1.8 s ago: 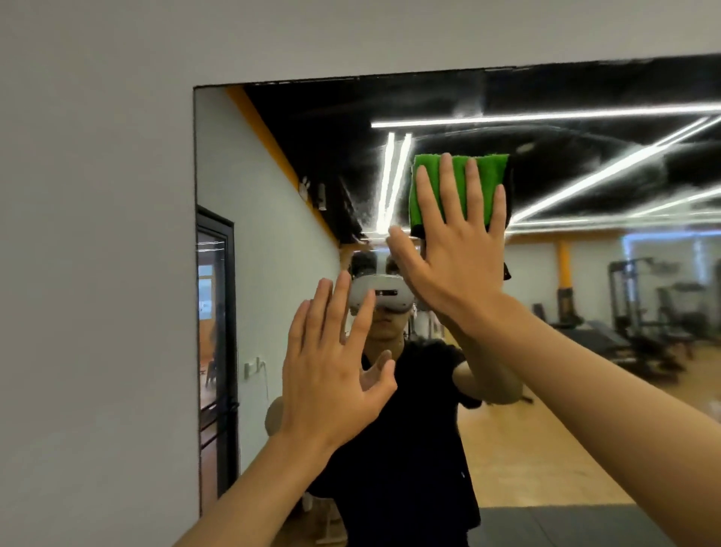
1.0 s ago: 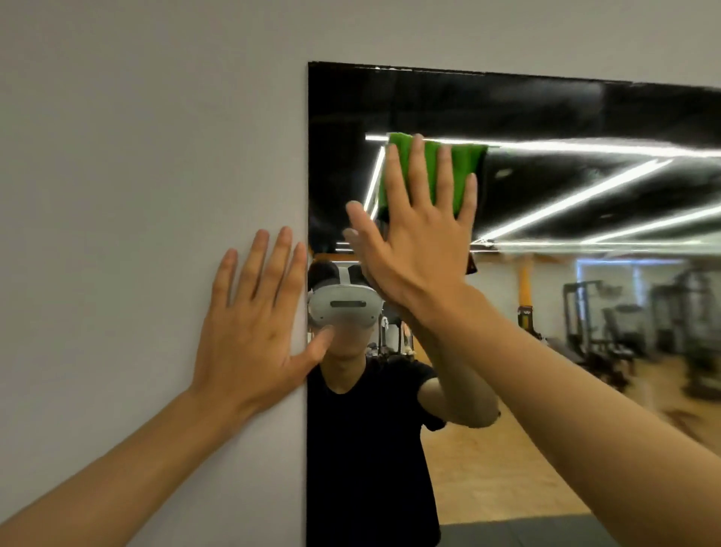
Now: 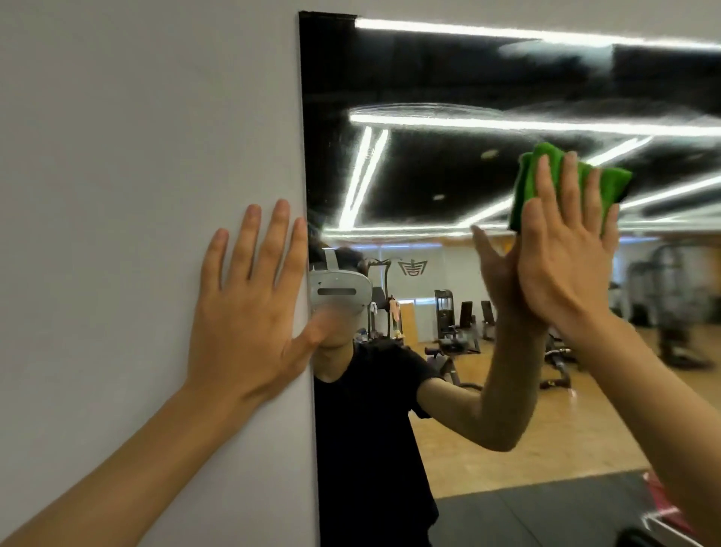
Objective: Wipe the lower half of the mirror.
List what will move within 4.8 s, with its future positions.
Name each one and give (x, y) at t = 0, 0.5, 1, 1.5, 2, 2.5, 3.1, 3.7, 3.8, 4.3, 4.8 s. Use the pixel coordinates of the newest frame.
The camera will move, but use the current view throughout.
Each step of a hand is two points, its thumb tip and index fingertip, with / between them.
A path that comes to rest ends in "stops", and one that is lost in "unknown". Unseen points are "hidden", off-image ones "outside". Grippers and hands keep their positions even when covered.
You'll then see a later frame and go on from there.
green cleaning cloth: (566, 192) (526, 220) (473, 278) (438, 287) (383, 333) (383, 185) (358, 348) (366, 222) (381, 211) (448, 200) (445, 279)
left hand: (329, 297)/(293, 218) (326, 294)/(293, 219) (303, 283)/(290, 218) (299, 274)/(294, 215) (305, 276)/(295, 217) (318, 290)/(294, 220) (304, 416)/(274, 318) (307, 421)/(274, 318) (306, 420)/(275, 319) (307, 418)/(274, 317) (307, 413)/(273, 317)
right hand: (529, 199)/(549, 157) (482, 250)/(493, 192) (441, 318)/(439, 258) (418, 332)/(406, 273) (350, 406)/(335, 333) (350, 245)/(340, 184) (363, 414)/(313, 357) (350, 292)/(320, 223) (346, 276)/(335, 202) (411, 258)/(399, 187) (436, 350)/(402, 281)

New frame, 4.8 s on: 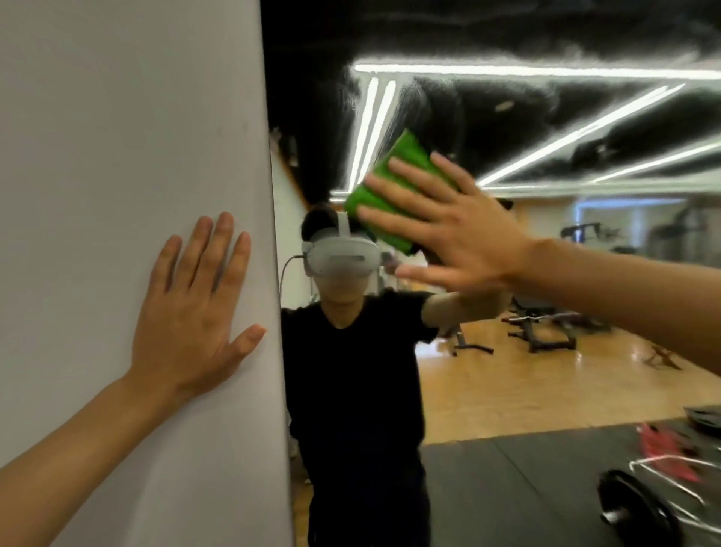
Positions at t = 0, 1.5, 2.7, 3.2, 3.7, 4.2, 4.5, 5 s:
green cleaning cloth: (400, 192) (471, 414) (411, 287) (472, 359) (353, 301) (380, 447) outside (322, 546)
left hand: (273, 312)/(243, 231) (265, 312)/(240, 230) (262, 307)/(238, 231) (264, 308)/(242, 230) (260, 304)/(243, 230) (317, 417)/(354, 355) (341, 420)/(380, 361) (343, 418)/(383, 365)
right hand: (391, 259)/(360, 196) (479, 480)/(432, 429) (403, 350)/(374, 294) (444, 413)/(430, 353) (308, 349)/(317, 285) (332, 468)/(354, 412) outside/(323, 514) outside/(285, 523)

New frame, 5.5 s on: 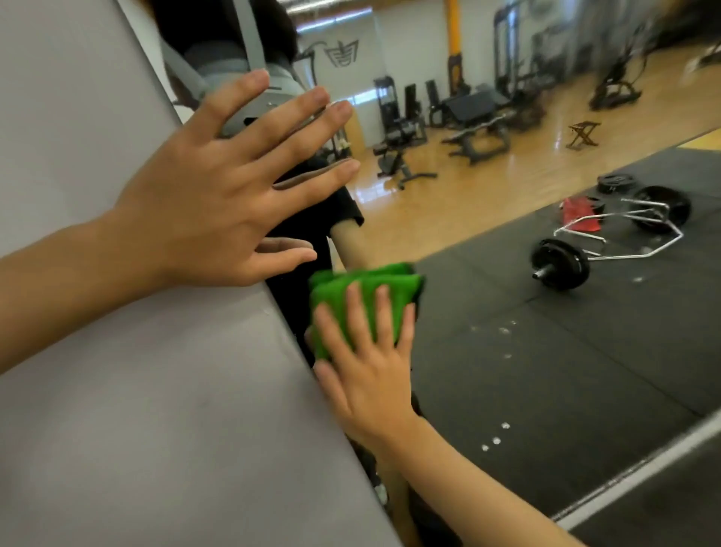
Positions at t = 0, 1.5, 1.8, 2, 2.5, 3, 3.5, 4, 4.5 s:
green cleaning cloth: (364, 308) (470, 202) (456, 235) (458, 206) (345, 312) (342, 321) (344, 315) (465, 230) (455, 282)
left hand: (316, 231)/(344, 136) (316, 236)/(347, 137) (316, 237)/(348, 138) (318, 237)/(349, 138) (316, 236)/(348, 136) (319, 236)/(349, 137) (319, 235)/(349, 137) (315, 233)/(345, 138) (404, 229)/(429, 149)
right hand: (319, 349)/(322, 296) (423, 224)/(459, 175) (424, 267)/(422, 216) (417, 229)/(452, 181) (310, 350)/(304, 304) (305, 355)/(301, 314) (305, 347)/(305, 304) (428, 252)/(457, 205) (418, 307)/(430, 259)

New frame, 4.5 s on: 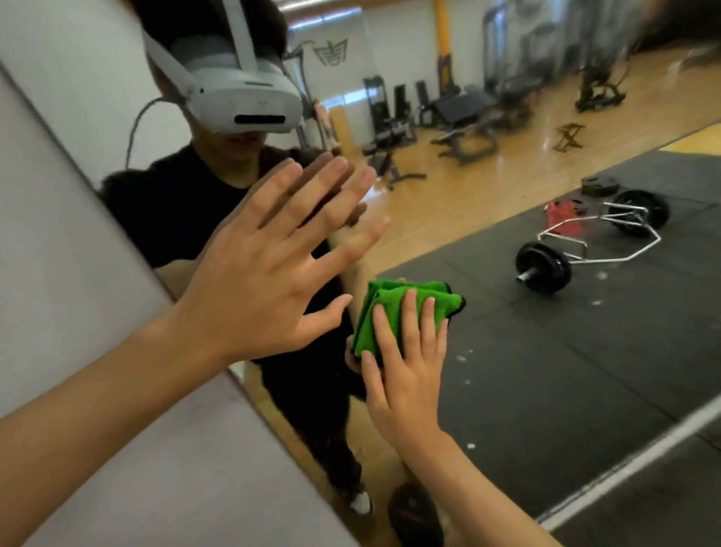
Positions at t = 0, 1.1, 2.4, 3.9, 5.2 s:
green cleaning cloth: (406, 318) (439, 313) (509, 243) (458, 277) (377, 348)
right hand: (368, 343)/(381, 295) (415, 334)/(438, 290) (498, 249)/(529, 214) (422, 293)/(471, 255) (348, 393)/(339, 346)

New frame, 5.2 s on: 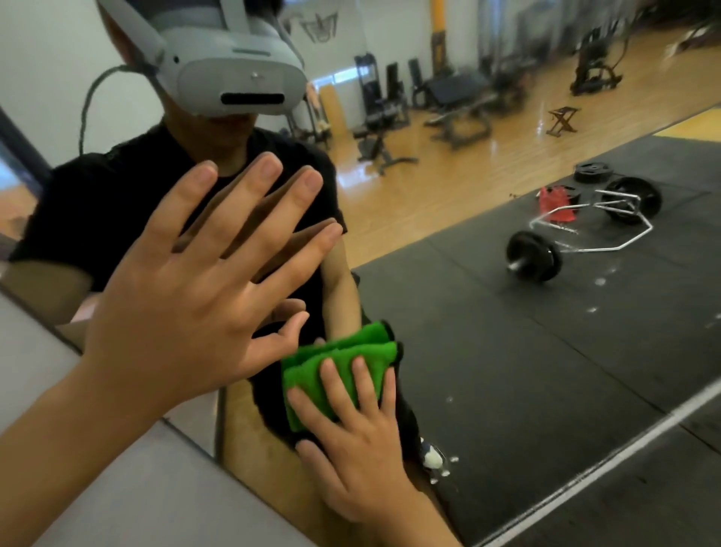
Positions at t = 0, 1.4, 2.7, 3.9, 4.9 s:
green cleaning cloth: (340, 373) (356, 373) (558, 255) (641, 249) (662, 152)
left hand: (294, 286)/(315, 203) (292, 282)/(311, 196) (341, 291)/(342, 215) (524, 244)/(553, 169) (518, 231)/(550, 145)
right hand: (306, 428)/(294, 373) (336, 424)/(317, 380) (506, 289)/(537, 233) (592, 269)/(646, 238) (622, 177)/(660, 136)

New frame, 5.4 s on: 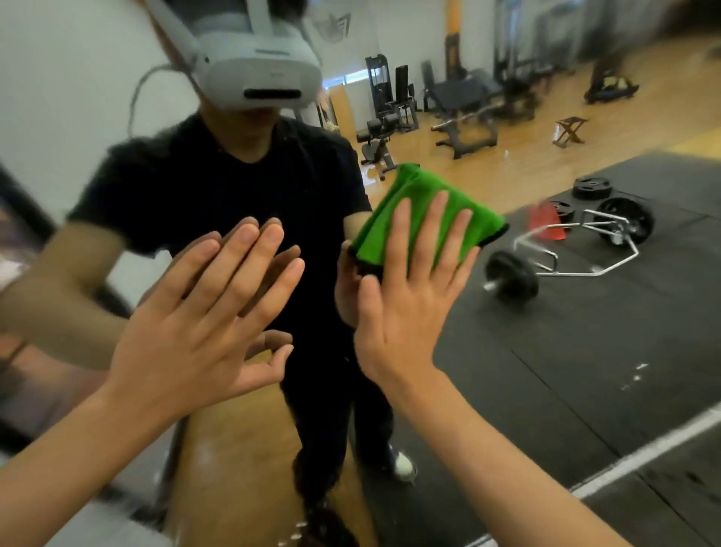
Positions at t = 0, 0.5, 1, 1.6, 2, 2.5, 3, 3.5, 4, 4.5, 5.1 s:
green cleaning cloth: (425, 222) (455, 253) (441, 277) (416, 316) (524, 246) (519, 166) (537, 195) (523, 280) (532, 274) (473, 297) (517, 283)
left hand: (282, 321)/(282, 240) (285, 322)/(289, 244) (284, 321)/(291, 245) (285, 319)/(292, 244) (287, 320)/(292, 245) (285, 320)/(293, 246) (284, 319)/(292, 243) (284, 317)/(290, 243) (286, 319)/(289, 243) (285, 316)/(292, 240) (317, 332)/(322, 263)
right hand: (375, 258)/(411, 198) (381, 286)/(433, 229) (377, 307)/(420, 255) (357, 347)/(388, 295) (468, 262)/(526, 223) (456, 185)/(522, 136) (495, 203)/(541, 170) (490, 295)/(538, 260) (499, 291)/(532, 248) (437, 328)/(440, 285) (493, 300)/(525, 263)

